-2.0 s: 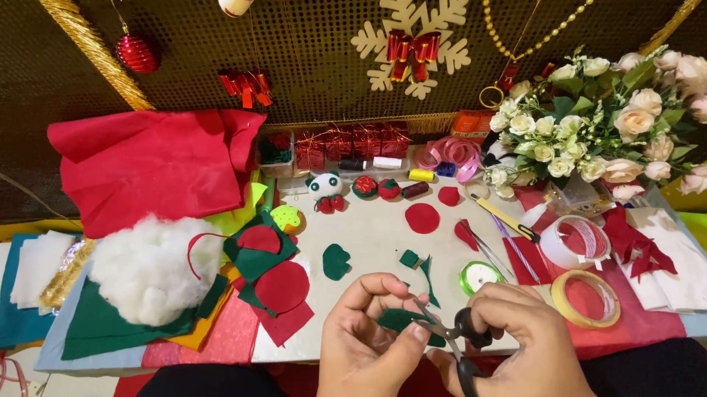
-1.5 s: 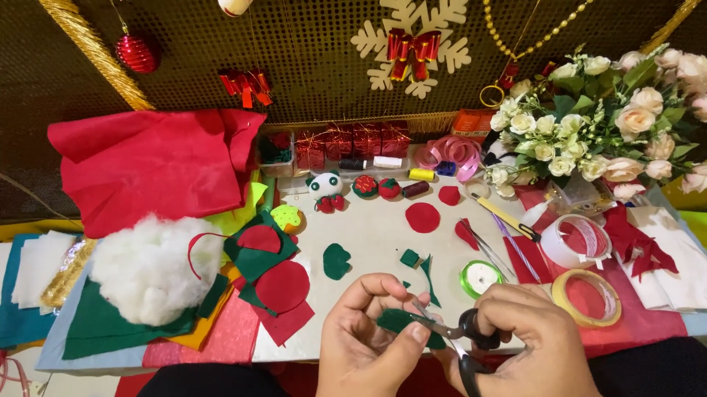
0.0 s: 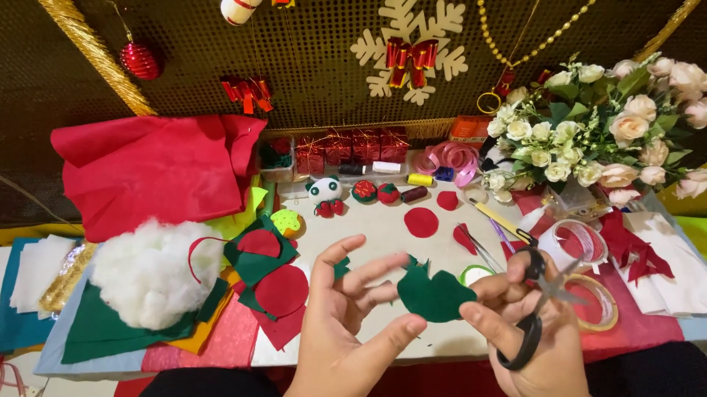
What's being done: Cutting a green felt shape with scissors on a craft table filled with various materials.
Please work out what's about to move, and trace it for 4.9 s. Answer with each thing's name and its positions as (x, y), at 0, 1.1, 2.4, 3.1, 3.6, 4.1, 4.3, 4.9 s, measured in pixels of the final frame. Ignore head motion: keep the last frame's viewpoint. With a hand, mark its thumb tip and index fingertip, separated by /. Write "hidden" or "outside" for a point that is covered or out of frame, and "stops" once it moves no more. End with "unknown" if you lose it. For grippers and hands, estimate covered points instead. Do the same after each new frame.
black-handled scissors: (544, 296) (524, 315) (443, 348) (469, 370) (468, 371) (468, 364) (468, 364) (519, 338)
green scalloped felt piece: (434, 294) (435, 313) (379, 309) (386, 355) (385, 355) (386, 353) (385, 352) (385, 319)
left hand: (421, 318)/(368, 243) (428, 331)/(424, 336) (414, 324)/(389, 304) (424, 366)/(340, 323) (422, 360)/(339, 328) (426, 352)/(339, 327) (427, 350)/(341, 327) (414, 332)/(344, 305)
right hand: (469, 308)/(511, 280) (452, 341)/(498, 290) (410, 382)/(457, 375) (480, 371)/(502, 353) (502, 382)/(503, 361) (487, 396)/(501, 366) (491, 386)/(513, 365) (475, 386)/(515, 354)

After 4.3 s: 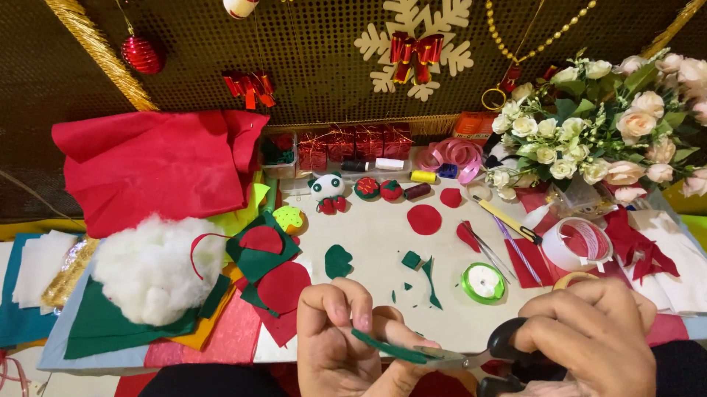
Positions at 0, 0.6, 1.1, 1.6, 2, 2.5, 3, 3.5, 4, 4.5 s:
black-handled scissors: (475, 361) (526, 335) (500, 315) (492, 333) (450, 343) (449, 343) (449, 342) (467, 339) (494, 331) (485, 280)
green scalloped felt piece: (392, 348) (392, 315) (401, 308) (414, 328) (408, 335) (406, 337) (405, 336) (402, 330) (416, 323) (427, 295)
left hand: (434, 347)/(347, 323) (420, 328)/(350, 301) (428, 322)/(359, 299) (423, 316)/(378, 292) (419, 325)/(381, 309) (416, 327)/(377, 309) (417, 329)/(376, 308) (419, 324)/(378, 307) (420, 312)/(379, 287) (409, 282)/(386, 248)
right hand: (499, 383)/(520, 363) (481, 383)/(522, 351) (448, 340)/(454, 330) (442, 356)/(455, 337) (437, 362)/(461, 342) (429, 362)/(454, 349) (436, 368)/(464, 352) (454, 354)/(481, 344) (449, 349)/(446, 321) (455, 301)/(462, 293)

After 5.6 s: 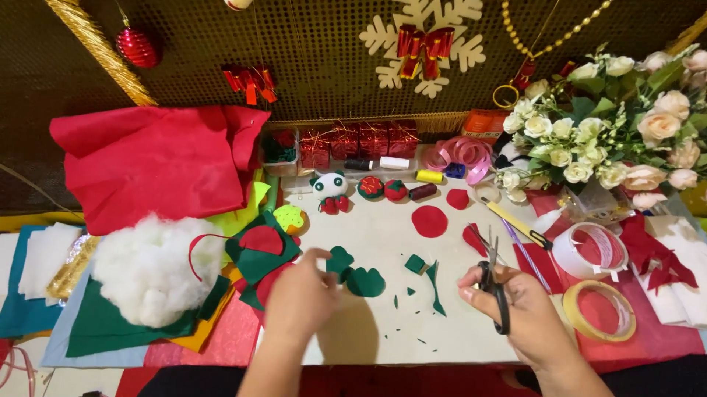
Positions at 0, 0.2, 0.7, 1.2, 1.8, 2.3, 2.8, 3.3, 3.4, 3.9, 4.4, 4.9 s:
black-handled scissors: (493, 285) (491, 281) (500, 283) (470, 282) (484, 277) (429, 314) (432, 317) (431, 318) (431, 319) (433, 319) (441, 319) (435, 317)
green scalloped felt piece: (339, 262) (339, 262) (348, 260) (346, 236) (390, 284) (373, 299) (374, 297) (372, 306) (372, 307) (373, 308) (371, 306) (379, 298)
left hand: (326, 279)/(329, 256) (327, 255)/(332, 236) (345, 240)/(336, 236) (340, 241)/(331, 234) (391, 276)/(377, 278) (400, 296)/(369, 263) (401, 294)/(373, 249) (403, 306)/(378, 255) (403, 308)/(379, 259) (404, 308)/(380, 265) (408, 307)/(381, 265) (400, 296)/(375, 258)
right hand: (462, 289)/(465, 285) (461, 291)/(462, 286) (453, 301)/(468, 269) (429, 304)/(449, 275) (423, 306)/(437, 261) (406, 341)/(434, 323) (408, 344)/(443, 320) (413, 345)/(447, 325) (416, 342)/(446, 325) (418, 347)/(453, 329) (426, 344)/(466, 326) (405, 350)/(445, 327)

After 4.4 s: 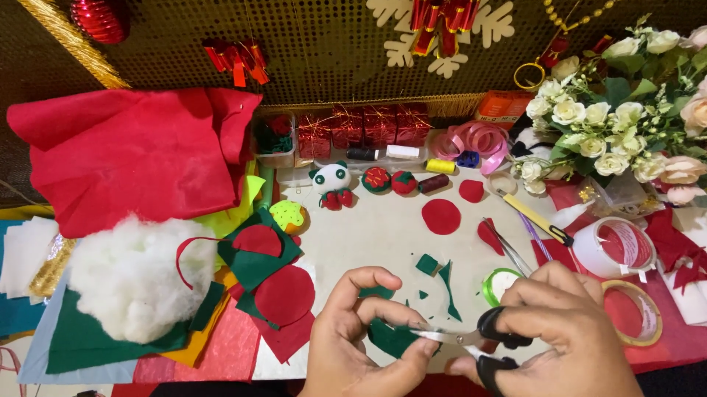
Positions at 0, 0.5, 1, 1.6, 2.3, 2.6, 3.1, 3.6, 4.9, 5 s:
black-handled scissors: (466, 341) (463, 342) (460, 345) (465, 345) (494, 307) (509, 311) (482, 343) (450, 350) (453, 347) (454, 345)
green scalloped felt piece: (393, 337) (405, 334) (405, 337) (403, 336) (423, 332) (429, 319) (403, 340) (404, 349) stops
left hand: (437, 339)/(400, 285) (430, 331)/(395, 279) (430, 333)/(394, 299) (428, 335)/(389, 305) (458, 356)/(392, 267) (440, 332)/(385, 266) (419, 329)/(386, 276) (420, 339)/(391, 298) (424, 340)/(391, 303) (426, 341)/(392, 304)
right hand: (451, 369)/(496, 350) (430, 382)/(475, 354) (427, 370)/(478, 358) (437, 371)/(486, 358) (456, 330)/(465, 328) (460, 322)/(471, 317) (440, 351)/(462, 333) (439, 366)/(460, 355) (444, 362)/(475, 358) (450, 360)/(474, 356)

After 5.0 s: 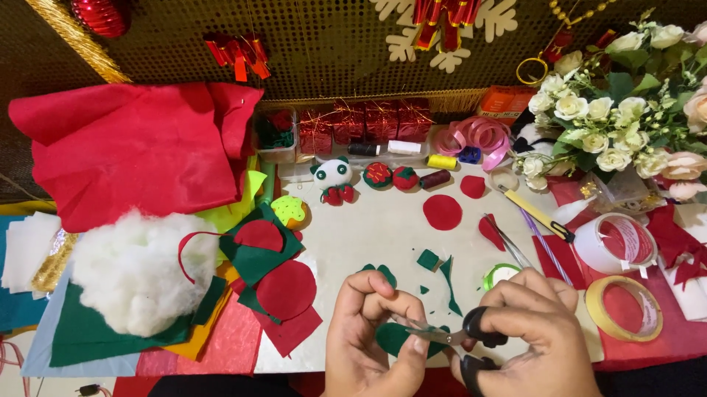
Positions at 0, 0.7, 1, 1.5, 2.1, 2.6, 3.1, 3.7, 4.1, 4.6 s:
black-handled scissors: (455, 339) (522, 336) (493, 323) (466, 345) (468, 351) (471, 347) (501, 338) (516, 319) (523, 318) (517, 331)
green scalloped felt piece: (407, 341) (449, 354) (439, 346) (443, 359) (445, 362) (445, 359) (445, 359) (446, 349) (446, 338) (423, 325)
left hand: (428, 333)/(394, 297) (442, 338)/(423, 281) (438, 336)/(401, 295) (445, 340)/(398, 305) (447, 342)/(396, 313) (440, 342)/(395, 316) (448, 345)/(403, 304) (448, 339)/(420, 281) (448, 337)/(424, 264) (453, 331)/(418, 260)
right hand: (451, 354)/(475, 349) (466, 355)/(476, 345) (471, 340)/(467, 323) (444, 353)/(467, 344) (435, 351)/(466, 347) (444, 354)/(470, 343) (484, 356)/(511, 339) (464, 341)/(482, 337) (468, 335)/(485, 335) (459, 346)/(468, 340)

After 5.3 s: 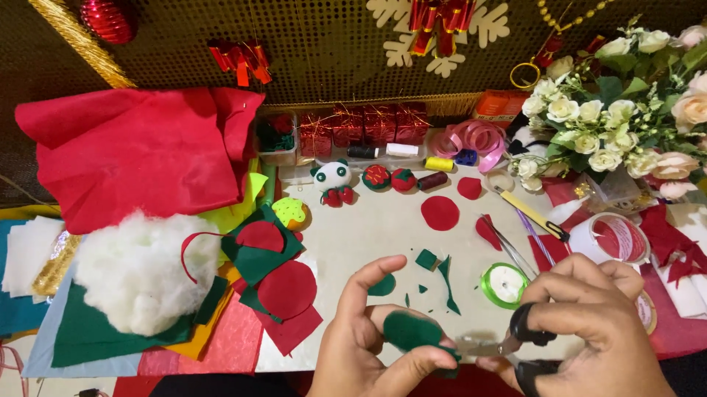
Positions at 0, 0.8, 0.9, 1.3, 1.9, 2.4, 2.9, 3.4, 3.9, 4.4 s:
black-handled scissors: (505, 348) (496, 357) (496, 358) (493, 356) (529, 345) (504, 334) (506, 292) (505, 278) (514, 263) (543, 270)
green scalloped felt piece: (377, 281) (377, 281) (377, 281) (377, 281) (377, 281) (377, 281) (377, 281) (377, 281) (377, 281) (406, 266)
green scalloped felt piece: (418, 335) (416, 351) (415, 350) (414, 352) (416, 349) (427, 330) (441, 311) (421, 294) (443, 272) (449, 292)
left hand: (459, 350)/(406, 261) (456, 356)/(402, 291) (454, 357)/(401, 293) (454, 358)/(400, 302) (461, 362)/(398, 291) (456, 335)/(399, 287) (423, 303)/(389, 241) (408, 300)/(365, 255) (365, 277)/(344, 270) (399, 281)/(384, 254)
right hand: (489, 363)/(524, 347) (482, 365)/(523, 357) (483, 367)/(523, 358) (487, 369)/(522, 357) (512, 375)/(524, 336) (459, 357)/(477, 341) (469, 319)/(479, 312) (445, 306)/(470, 251) (461, 285)/(472, 265) (476, 293)/(497, 274)

